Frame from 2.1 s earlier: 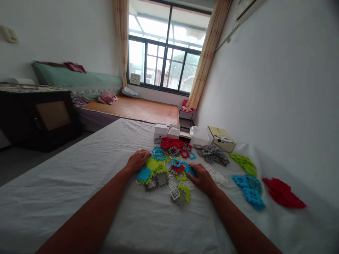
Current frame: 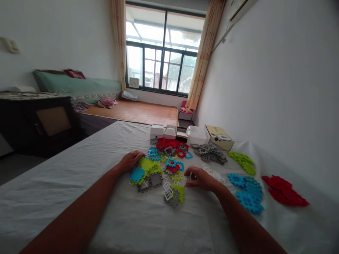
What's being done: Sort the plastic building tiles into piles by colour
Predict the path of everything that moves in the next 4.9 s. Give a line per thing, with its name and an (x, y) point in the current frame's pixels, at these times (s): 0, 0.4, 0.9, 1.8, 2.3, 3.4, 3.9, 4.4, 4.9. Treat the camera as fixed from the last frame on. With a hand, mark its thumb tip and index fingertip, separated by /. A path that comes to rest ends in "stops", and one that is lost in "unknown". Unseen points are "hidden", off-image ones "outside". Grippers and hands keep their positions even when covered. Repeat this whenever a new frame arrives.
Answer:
white lattice tile: (189, 179) (205, 172) hidden hidden hidden hidden hidden hidden hidden
white lattice tile: hidden hidden hidden (176, 185) (176, 185) (176, 185) (178, 187) (199, 169) hidden
right hand: (188, 184)/(186, 177) (201, 167)/(203, 168) (186, 180)/(185, 178) (184, 177)/(180, 174) (193, 172)/(185, 171) (182, 186)/(176, 181) (181, 188)/(178, 187) (195, 171)/(193, 167) (195, 169)/(192, 167)

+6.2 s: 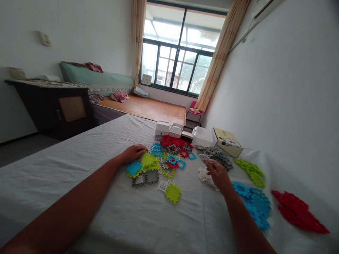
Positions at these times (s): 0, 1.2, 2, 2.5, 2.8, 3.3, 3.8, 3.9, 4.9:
blue square frame tile: (191, 156) (189, 159) (241, 189) hidden hidden hidden hidden hidden hidden
red square frame tile: hidden hidden hidden hidden hidden hidden (179, 171) (179, 170) (200, 167)
left hand: (146, 151)/(148, 152) (146, 151)/(149, 151) (146, 151)/(148, 151) (145, 149)/(147, 153) (146, 149)/(148, 152) (146, 148)/(149, 146) (145, 146)/(149, 148) (145, 146)/(149, 148) (142, 144)/(146, 145)
right hand: (207, 163)/(205, 163) (187, 164)/(188, 163) (236, 188)/(236, 186) (185, 144)/(184, 143) (178, 141)/(180, 142) (167, 154)/(167, 148) (182, 175)/(182, 165) (181, 176)/(181, 166) (202, 173)/(203, 163)

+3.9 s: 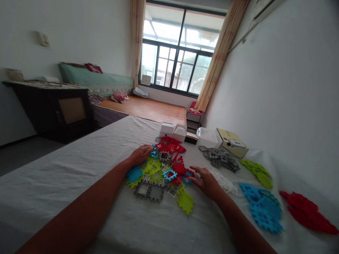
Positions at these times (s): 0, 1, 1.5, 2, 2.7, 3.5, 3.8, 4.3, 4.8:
red square frame tile: (188, 173) (210, 170) (312, 202) hidden hidden hidden hidden hidden hidden
red square tile: (179, 169) (179, 169) (179, 169) (179, 167) (196, 169) (196, 165) (212, 175) (301, 197) hidden
right hand: (191, 178)/(190, 169) (213, 176)/(213, 165) (313, 198)/(316, 196) (184, 178)/(178, 163) (199, 167)/(196, 163) (195, 171)/(193, 162) (212, 180)/(209, 169) (305, 194)/(308, 195) (184, 176)/(179, 164)

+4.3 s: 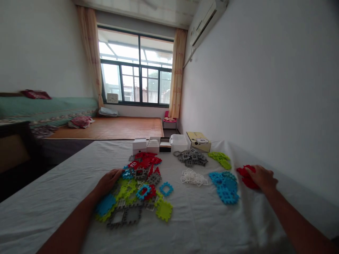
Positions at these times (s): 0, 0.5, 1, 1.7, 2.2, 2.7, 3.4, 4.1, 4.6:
red square frame tile: (150, 192) (150, 192) (149, 195) (155, 185) (186, 163) hidden hidden hidden hidden
blue square frame tile: (166, 189) (166, 189) (166, 189) (166, 189) (166, 189) (166, 189) (166, 189) (166, 193) (181, 179)
right hand: (248, 166)/(251, 166) (160, 187)/(154, 178) (151, 199)/(147, 187) (158, 192)/(154, 180) (189, 168)/(188, 160) (226, 164)/(227, 161) (165, 181)/(162, 179) (169, 200)/(159, 187) (180, 184)/(179, 175)

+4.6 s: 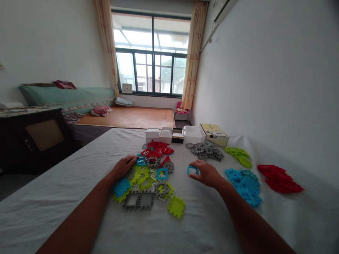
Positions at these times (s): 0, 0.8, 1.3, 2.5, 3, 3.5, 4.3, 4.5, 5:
blue square frame tile: (162, 174) (162, 174) (174, 172) hidden hidden hidden hidden hidden hidden
grey frame tile: hidden hidden (166, 169) (166, 170) (215, 151) hidden hidden hidden hidden
grey frame tile: hidden hidden hidden hidden (166, 169) (167, 168) (211, 151) hidden hidden
right hand: (192, 176)/(191, 167) (170, 179)/(163, 170) (177, 178)/(175, 169) (169, 178)/(167, 169) (211, 154)/(215, 148) (173, 171)/(169, 162) (207, 154)/(208, 148) (181, 167)/(177, 163) (176, 173)/(173, 172)

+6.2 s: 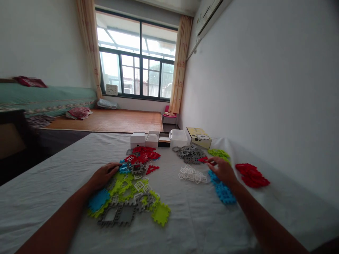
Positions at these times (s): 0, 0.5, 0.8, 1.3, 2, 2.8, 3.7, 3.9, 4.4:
red triangle tile: (151, 169) (151, 169) (151, 169) (171, 170) (237, 165) hidden hidden hidden hidden
lime green square tile: (161, 214) (161, 214) (161, 214) (161, 214) (161, 214) (175, 191) (214, 158) (210, 158) (210, 158)
lime green frame tile: hidden hidden hidden hidden hidden (152, 200) (152, 200) (152, 200) (169, 187)
right hand: (210, 164)/(209, 163) (226, 162)/(225, 162) (161, 176)/(154, 172) (178, 172)/(175, 169) (235, 161)/(235, 160) (180, 194)/(172, 183) (217, 159)/(213, 158) (180, 173)/(176, 171) (176, 193)/(161, 177)

